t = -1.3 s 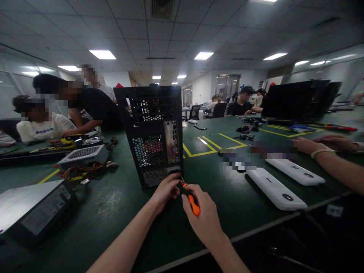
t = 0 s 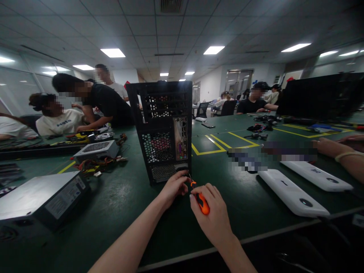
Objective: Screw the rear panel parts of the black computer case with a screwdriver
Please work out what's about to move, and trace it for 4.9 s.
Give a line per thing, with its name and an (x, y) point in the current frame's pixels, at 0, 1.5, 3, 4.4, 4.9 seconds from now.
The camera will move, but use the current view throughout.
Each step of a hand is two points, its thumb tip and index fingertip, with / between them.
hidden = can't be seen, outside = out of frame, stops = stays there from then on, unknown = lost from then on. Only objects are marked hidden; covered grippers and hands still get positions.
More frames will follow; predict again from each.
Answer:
orange and black screwdriver: (197, 193) (189, 194) (191, 192) (186, 198) (187, 196)
left hand: (188, 178)/(189, 171) (184, 180)/(185, 175) (184, 179)/(185, 175) (181, 178)/(185, 177) (180, 173)/(183, 176)
right hand: (196, 197)/(193, 195) (189, 197)/(186, 193) (192, 196)/(188, 192) (186, 203)/(183, 202) (185, 202)/(183, 198)

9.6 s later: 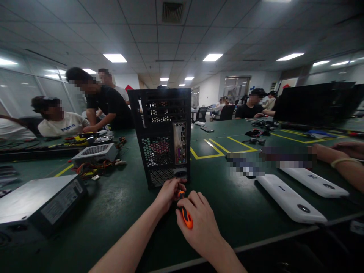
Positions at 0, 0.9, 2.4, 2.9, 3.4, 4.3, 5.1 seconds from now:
left hand: (181, 179)/(186, 181) (180, 177)/(182, 185) (181, 178)/(183, 187) (183, 179)/(183, 188) (182, 179)/(184, 189) (183, 179)/(184, 189) (178, 183)/(182, 178)
right hand: (182, 211)/(180, 207) (182, 208)/(180, 204) (181, 208)/(181, 200) (181, 208)/(181, 198) (184, 207)/(183, 200) (185, 207)/(182, 205) (185, 205)/(182, 199)

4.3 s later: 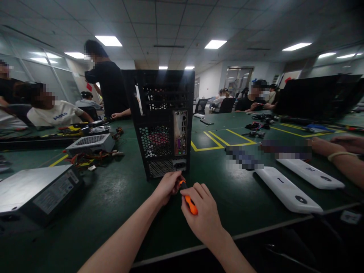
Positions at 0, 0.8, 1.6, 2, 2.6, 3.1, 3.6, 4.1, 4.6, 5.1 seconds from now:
left hand: (183, 170)/(184, 180) (178, 174)/(182, 169) (178, 173)/(182, 170) (176, 171)/(179, 171) (176, 172)/(178, 171) (177, 173)/(180, 172) stops
right hand: (186, 199)/(182, 196) (186, 197)/(182, 190) (190, 199)/(182, 195) (189, 198)/(183, 194) (188, 196)/(182, 189) (190, 194)/(186, 184) (190, 199)/(182, 194) (191, 196)/(186, 190) (187, 198)/(181, 191) (192, 194)/(188, 187)

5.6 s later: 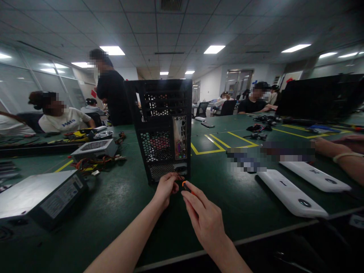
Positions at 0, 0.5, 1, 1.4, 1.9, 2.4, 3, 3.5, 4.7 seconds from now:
orange and black screwdriver: (188, 191) (187, 192) (186, 194) (184, 195) (182, 196) (182, 195) stops
right hand: (190, 203)/(182, 194) (187, 203)/(180, 194) (185, 204)/(182, 194) (185, 207)/(177, 197) (182, 211)/(177, 199) (182, 216)/(174, 199) (183, 211)/(177, 200) (179, 215)/(177, 199) (183, 212)/(180, 195)

